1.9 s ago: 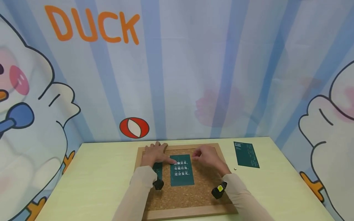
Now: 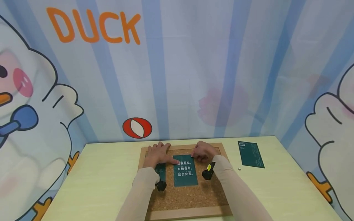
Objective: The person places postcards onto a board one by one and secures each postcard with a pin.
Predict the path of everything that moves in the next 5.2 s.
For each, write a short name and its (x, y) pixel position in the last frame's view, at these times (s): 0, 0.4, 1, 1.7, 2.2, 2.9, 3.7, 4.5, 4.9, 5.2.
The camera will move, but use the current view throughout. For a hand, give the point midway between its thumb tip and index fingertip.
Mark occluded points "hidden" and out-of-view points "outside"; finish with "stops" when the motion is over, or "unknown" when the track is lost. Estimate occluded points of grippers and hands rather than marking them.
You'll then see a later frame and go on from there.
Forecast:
left hand: (174, 150) (174, 150) (174, 150) (172, 147) (154, 146) (141, 165) (142, 173) stops
right hand: (191, 153) (191, 152) (191, 152) (191, 152) (191, 152) (192, 152) (192, 152) (220, 146) unknown

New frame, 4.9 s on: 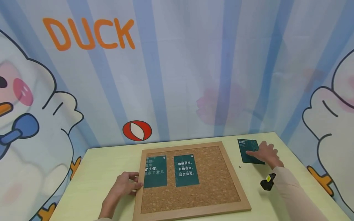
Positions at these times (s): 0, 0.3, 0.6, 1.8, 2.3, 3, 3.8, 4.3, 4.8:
dark green postcard: (251, 151) (251, 152) (251, 151) (254, 149) (236, 151) (216, 164) (210, 168) stops

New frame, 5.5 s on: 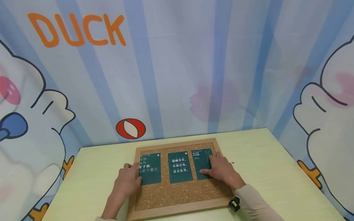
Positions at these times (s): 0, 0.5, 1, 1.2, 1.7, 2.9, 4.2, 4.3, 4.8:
small silver thumbtack: (233, 162) (233, 162) (233, 162) (233, 162) (233, 162) (232, 161) (214, 153) (212, 154) (209, 151)
left hand: (143, 166) (185, 178) (203, 191) stops
right hand: (203, 160) (203, 160) (203, 160) (203, 160) (204, 158) (225, 158) (211, 150) (209, 150) (206, 148)

